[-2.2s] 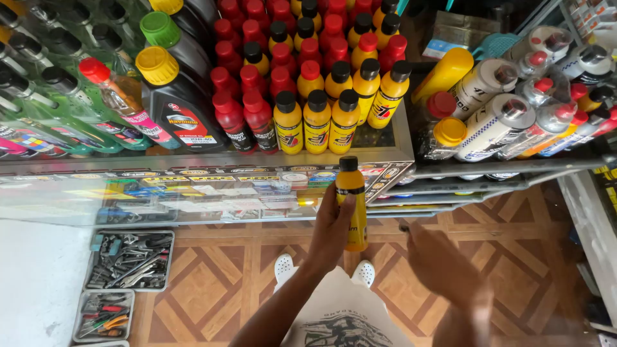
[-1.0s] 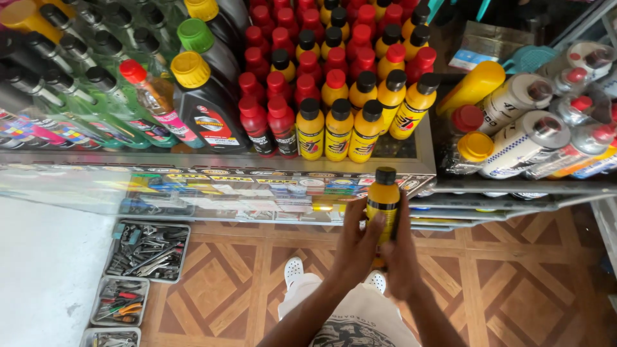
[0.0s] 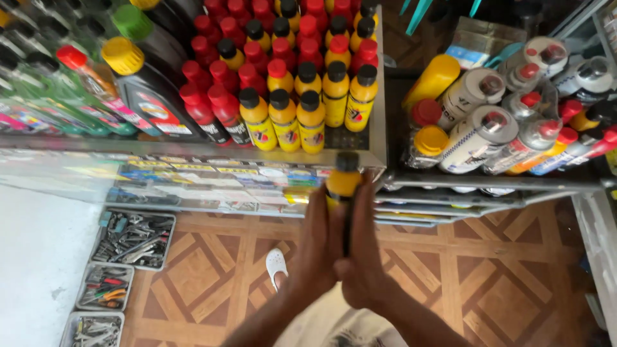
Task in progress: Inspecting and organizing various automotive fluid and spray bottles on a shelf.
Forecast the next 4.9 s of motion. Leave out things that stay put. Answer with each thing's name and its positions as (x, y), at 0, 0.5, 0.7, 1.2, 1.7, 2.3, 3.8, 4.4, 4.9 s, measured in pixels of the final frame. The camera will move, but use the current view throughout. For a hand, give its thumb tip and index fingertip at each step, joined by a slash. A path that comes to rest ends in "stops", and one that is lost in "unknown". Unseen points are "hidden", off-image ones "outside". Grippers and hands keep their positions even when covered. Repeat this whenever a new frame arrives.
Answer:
yellow bottle with black cap: (342, 191) (375, 225) (399, 225) (427, 237) (416, 236) (341, 222) (234, 216) (247, 221) (324, 213)
dark cleaning cloth: (348, 227) (384, 282) (408, 271) (440, 254) (424, 261) (349, 265) (241, 272) (281, 220) (334, 207)
left hand: (340, 212)/(341, 187) (368, 223)/(376, 208) (397, 231)/(397, 207) (421, 243)/(419, 219) (413, 237)/(421, 223) (347, 230)/(343, 209) (244, 228)/(231, 192) (251, 244)/(245, 213) (333, 242)/(313, 200)
right hand: (346, 263)/(366, 182) (396, 272)/(388, 217) (430, 239)/(408, 194) (464, 233)/(449, 189) (439, 227)/(428, 186) (357, 226)/(343, 195) (265, 240)/(250, 236) (295, 215)/(280, 209) (302, 245)/(338, 190)

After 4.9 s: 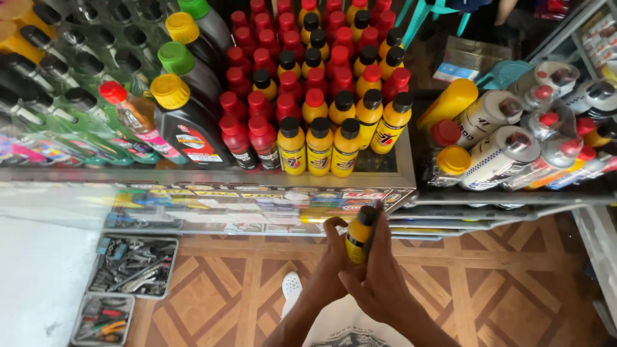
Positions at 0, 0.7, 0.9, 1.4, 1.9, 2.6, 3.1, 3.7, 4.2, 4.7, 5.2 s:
yellow bottle with black cap: (360, 236) (372, 225) (381, 219) (409, 210) (376, 153) (370, 142) stops
yellow bottle with black cap: (368, 115) (368, 115) (368, 115) (368, 115) (368, 115) (368, 115) (363, 102) (400, 60) (440, 189) (376, 197) (372, 200)
dark cleaning cloth: (374, 231) (403, 232) (431, 215) (456, 187) (397, 134) (405, 121) (378, 91) (464, 29) (500, 189) (385, 244) (387, 242)
left hand: (371, 266)/(344, 223) (382, 233)/(373, 198) (386, 205)/(388, 202) (395, 209)/(401, 182) (378, 154)/(378, 118) (356, 155)/(360, 129) (383, 212)/(383, 181) (377, 205)/(372, 174) (386, 235)/(380, 199) (374, 215)/(371, 193) (375, 211)/(368, 187)
right hand: (344, 273)/(376, 213) (412, 224)/(398, 207) (438, 203)/(428, 186) (437, 198)/(422, 173) (390, 147)/(382, 122) (399, 138)/(388, 115) (380, 104)/(363, 86) (443, 38)/(455, 19) (477, 191)/(466, 161) (365, 281)/(387, 220) (370, 281)/(391, 216)

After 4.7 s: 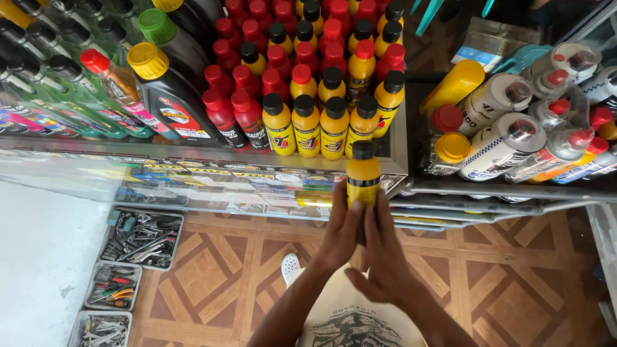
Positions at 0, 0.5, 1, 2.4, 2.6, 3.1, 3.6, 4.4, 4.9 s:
yellow bottle with black cap: (362, 183) (359, 186) (360, 191) (359, 195) (354, 196) (355, 203) (352, 213) (349, 210) (356, 219)
dark cleaning cloth: (363, 231) (368, 229) (367, 231) hidden (363, 234) (367, 234) (363, 259) (399, 209) (365, 203)
left hand: (356, 202)/(357, 178) (357, 197)/(354, 172) (352, 203)/(358, 180) (362, 208)/(358, 182) (351, 207)/(350, 183) (354, 208)/(359, 198) (378, 217)/(357, 195) (365, 228)/(352, 198) (371, 244)/(349, 206)
right hand: (342, 267)/(367, 206) (347, 268)/(373, 203) (355, 265)/(369, 206) (350, 239)/(375, 169) (354, 273)/(367, 209) (362, 264)/(373, 205) (373, 247)/(359, 212) (408, 213)/(400, 184) (345, 255)/(370, 186)

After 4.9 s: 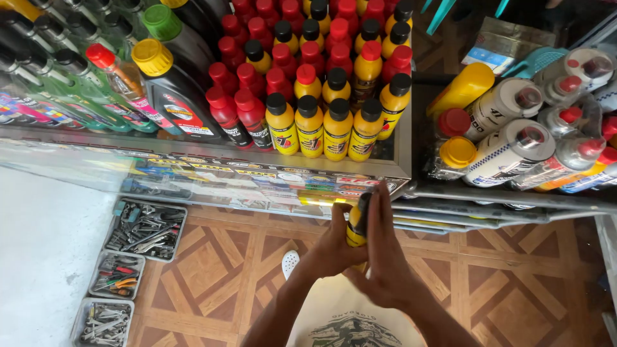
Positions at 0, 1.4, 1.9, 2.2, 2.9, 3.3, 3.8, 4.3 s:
yellow bottle with black cap: (358, 227) (394, 50) (378, 37) (368, 56) (361, 92) stops
yellow bottle with red cap: (366, 67) (366, 67) (366, 67) (366, 67) (366, 67) (366, 67) (366, 58) (448, 168)
dark cleaning cloth: (367, 212) outside outside (409, 18) (377, 77) (394, 32) (381, 35) (525, 161)
left hand: (371, 252)/(352, 213) (394, 93)/outside (387, 35)/(375, 2) (371, 59)/(376, 22) (350, 75)/(354, 35) (340, 64)/(346, 33) (350, 202)/(297, 161) (350, 248)/(346, 235)
right hand: (345, 263)/(373, 195) (468, 38)/(469, 8) (417, 13)/outside (404, 46)/(383, 17) (379, 89)/(374, 77) (385, 48)/(373, 19) (376, 53)/(371, 24) (474, 158)/(489, 117)

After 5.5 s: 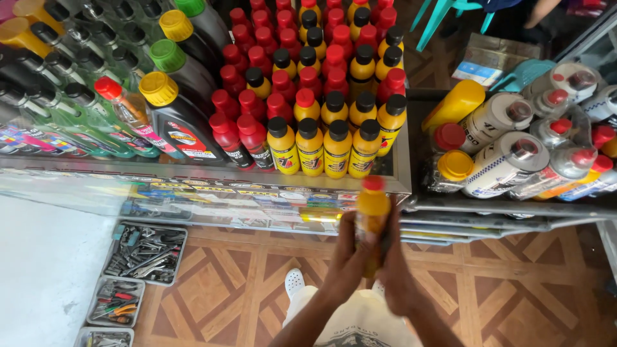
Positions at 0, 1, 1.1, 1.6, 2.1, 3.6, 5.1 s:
yellow bottle with red cap: (371, 220) (380, 213) (388, 223) (394, 227) (395, 227) (381, 218) (355, 236)
dark cleaning cloth: (385, 241) (393, 235) (406, 218) (413, 218) (408, 223) (392, 228) (399, 236)
left hand: (371, 237)/(367, 213) (378, 235)/(376, 206) (386, 242)/(388, 217) (388, 243)/(390, 222) (389, 245)/(387, 217) (377, 237)/(370, 210) (361, 256)/(366, 239)
right hand: (362, 244)/(391, 197) (371, 276)/(399, 213) (389, 256)/(409, 186) (410, 259)/(410, 183) (396, 265)/(410, 190) (371, 243)/(394, 193) (410, 239)/(395, 217)

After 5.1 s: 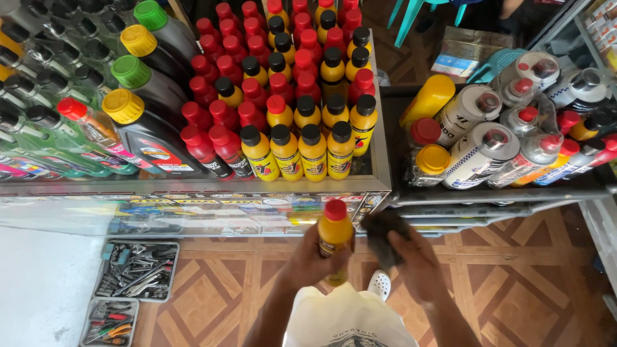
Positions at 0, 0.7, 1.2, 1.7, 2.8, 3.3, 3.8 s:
yellow bottle with red cap: (335, 239) (348, 260) (346, 268) (331, 225) (329, 23) (333, 42) (326, 71)
dark cleaning cloth: (384, 236) (368, 229) (363, 238) (345, 269) hidden (361, 4) (349, 62)
left hand: (347, 258)/(351, 240) (363, 278)/(357, 238) (354, 276)/(358, 252) (328, 233)/(324, 203) (338, 37)/outside (334, 43)/(339, 12) (320, 59)/(322, 27)
right hand: (395, 238)/(379, 217) (341, 277)/(341, 235) (359, 260)/(355, 221) (350, 268)/(342, 243) unknown

